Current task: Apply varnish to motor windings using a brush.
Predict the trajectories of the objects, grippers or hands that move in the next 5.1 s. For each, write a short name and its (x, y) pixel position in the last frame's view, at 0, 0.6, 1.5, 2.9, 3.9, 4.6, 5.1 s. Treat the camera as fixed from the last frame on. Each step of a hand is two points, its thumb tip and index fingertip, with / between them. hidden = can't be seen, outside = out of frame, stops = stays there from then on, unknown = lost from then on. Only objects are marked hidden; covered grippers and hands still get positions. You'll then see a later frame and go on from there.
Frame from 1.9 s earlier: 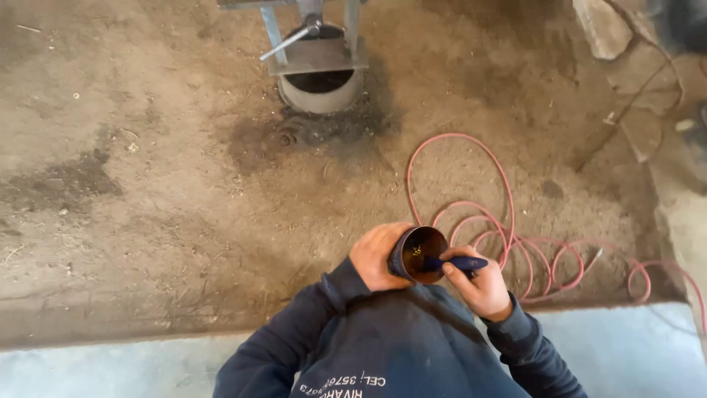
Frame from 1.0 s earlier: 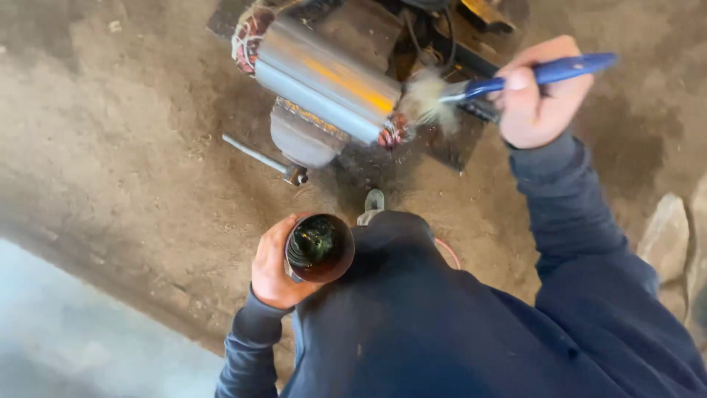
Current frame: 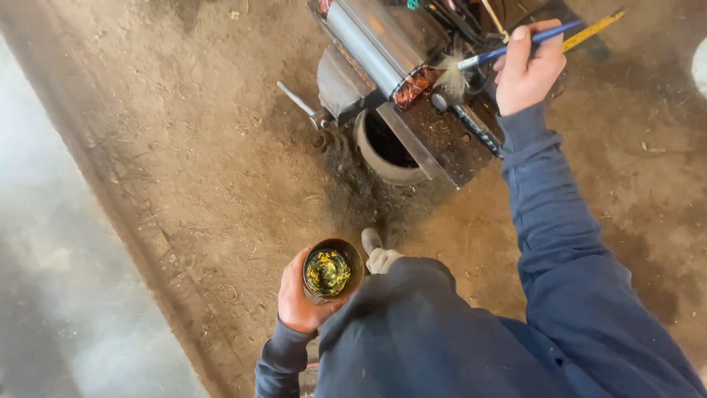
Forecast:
metal varnish can: (331, 270) (350, 256) (373, 237) (372, 190) (357, 207) (327, 222) (325, 228)
blue-handled paintbrush: (504, 53) (442, 106) (442, 114) (453, 120) (486, 93) (449, 113) (422, 128)
left hand: (342, 295)/(303, 248) (365, 281)/(326, 238) (385, 259)/(349, 216) (389, 212)/(343, 179) (372, 230)/(328, 195) (343, 246)/(297, 211) (339, 251)/(292, 215)
right hand: (523, 26)/(519, 37) (440, 103)/(445, 100) (463, 109)/(457, 109) (456, 115)/(463, 114) (481, 94)/(490, 95) unknown

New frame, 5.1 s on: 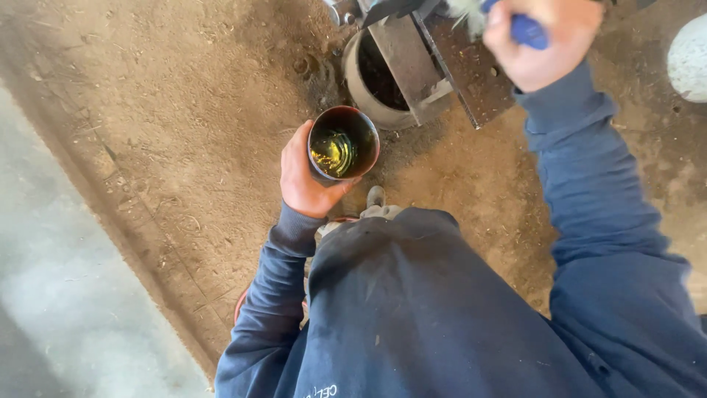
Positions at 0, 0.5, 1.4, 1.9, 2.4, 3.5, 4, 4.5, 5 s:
metal varnish can: (342, 145) (349, 145) (373, 133) (420, 131) (434, 123) (416, 115) (443, 120) (438, 98) (419, 119)
blue-handled paintbrush: (503, 19) (472, 48) outside outside (543, 17) (542, 79) (476, 118) (535, 76) (493, 12)
left hand: (354, 174)/(307, 123) (359, 177)/(314, 125) (378, 163)/(343, 107) (428, 156)/(393, 109) (441, 154)/(409, 107) (413, 151)/(394, 87) (441, 141)/(429, 88) (446, 132)/(411, 77) (431, 149)/(392, 105)
right hand: (493, 20)/(498, 28) (489, 38)/(499, 44) outside outside (557, 7)/(549, 17) (564, 78)/(556, 81) (460, 126)/(465, 118) (556, 91)/(553, 81) (481, 6)/outside

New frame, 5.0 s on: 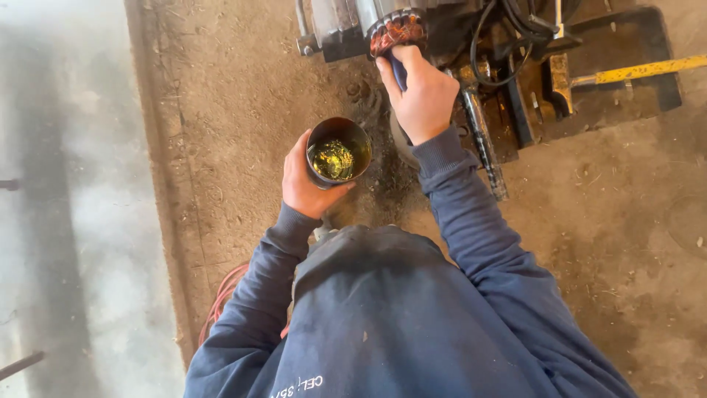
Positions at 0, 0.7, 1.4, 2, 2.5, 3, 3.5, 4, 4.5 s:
metal varnish can: (337, 151) (319, 156) (308, 152) (302, 153) (283, 156) (302, 163) (306, 164) (298, 158) (307, 158)
left hand: (348, 183)/(306, 132) (328, 186)/(293, 131) (314, 182)/(280, 126) (308, 184)/(279, 125) (294, 186)/(265, 130) (308, 192)/(279, 135) (315, 193)/(285, 140) (311, 186)/(279, 134) (317, 185)/(285, 133)
right hand: (386, 63)/(399, 55) (400, 98)/(402, 64) (403, 76)/(413, 88) (405, 78)/(413, 98) (411, 93)/(397, 106) (413, 105)/(410, 121) (417, 92)/(429, 99) (415, 91)/(436, 103) (412, 99)/(429, 114)

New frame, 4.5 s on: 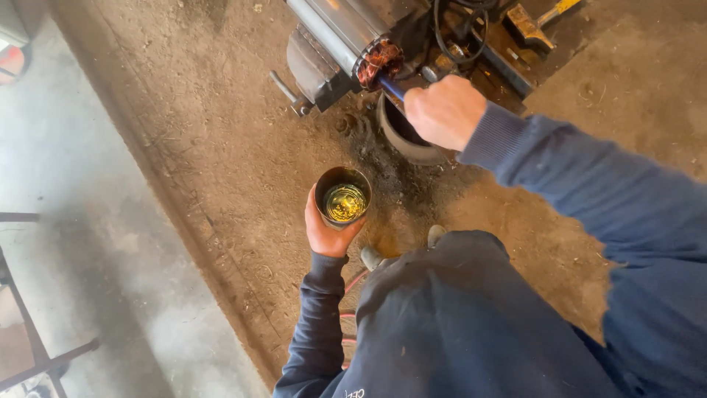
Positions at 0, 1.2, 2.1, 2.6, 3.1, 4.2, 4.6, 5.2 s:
metal varnish can: (342, 197) (383, 199) (368, 199) (348, 209) (347, 216) (345, 227) stops
blue-handled paintbrush: (391, 88) (396, 198) (404, 158) (426, 16) hidden (438, 83) (427, 75) (425, 95)
left hand: (361, 216)/(315, 184) (395, 215)/(351, 183) (386, 219)/(334, 191) (369, 228)/(315, 202) (366, 235)/(314, 209) (366, 246)/(314, 223) (364, 251)/(310, 228) (364, 251)/(313, 224)
right hand: (410, 103)/(431, 108) (396, 205)/(395, 193) (405, 163)/(408, 157) (438, 23)/(445, 19) unknown

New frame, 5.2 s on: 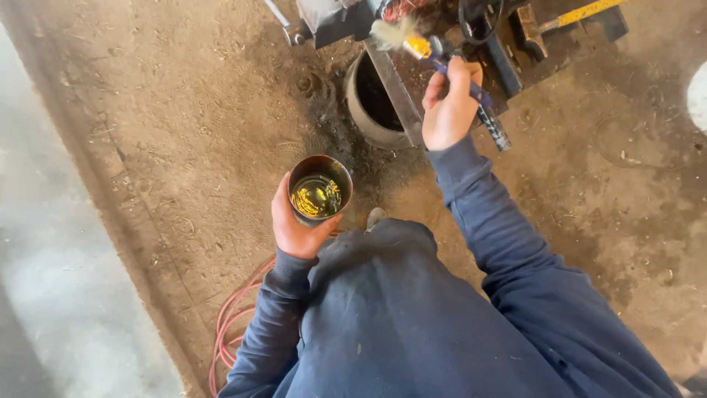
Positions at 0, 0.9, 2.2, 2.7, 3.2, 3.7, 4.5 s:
metal varnish can: (319, 189) (309, 180) (319, 205) (343, 181) (349, 187) (359, 177) (320, 192)
blue-handled paintbrush: (437, 63) (410, 58) (352, 197) outside outside (483, 7) (438, 70)
left hand: (335, 215)/(286, 175) (328, 210)/(278, 167) (323, 229)/(291, 178) (354, 207)/(312, 158) (369, 209)/(317, 172) (385, 196)/(325, 167) (349, 210)/(284, 190)
right hand: (465, 59)/(461, 70) (406, 65)/(415, 74) (350, 194)/(358, 191) outside outside outside/(502, 1) (447, 66)/(455, 66)

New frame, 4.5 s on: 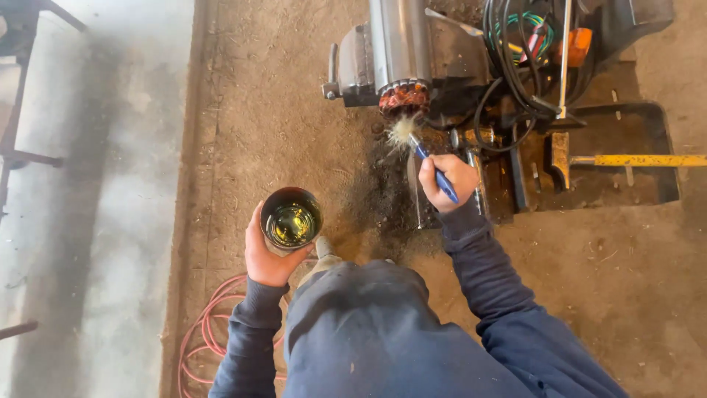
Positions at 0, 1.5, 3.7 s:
metal varnish can: (291, 219) outside outside
blue-handled paintbrush: (425, 160) (251, 14) hidden
left hand: (310, 245)/(261, 204) (232, 22)/outside outside
right hand: (434, 160)/(443, 164) (253, 14)/(258, 10) unknown

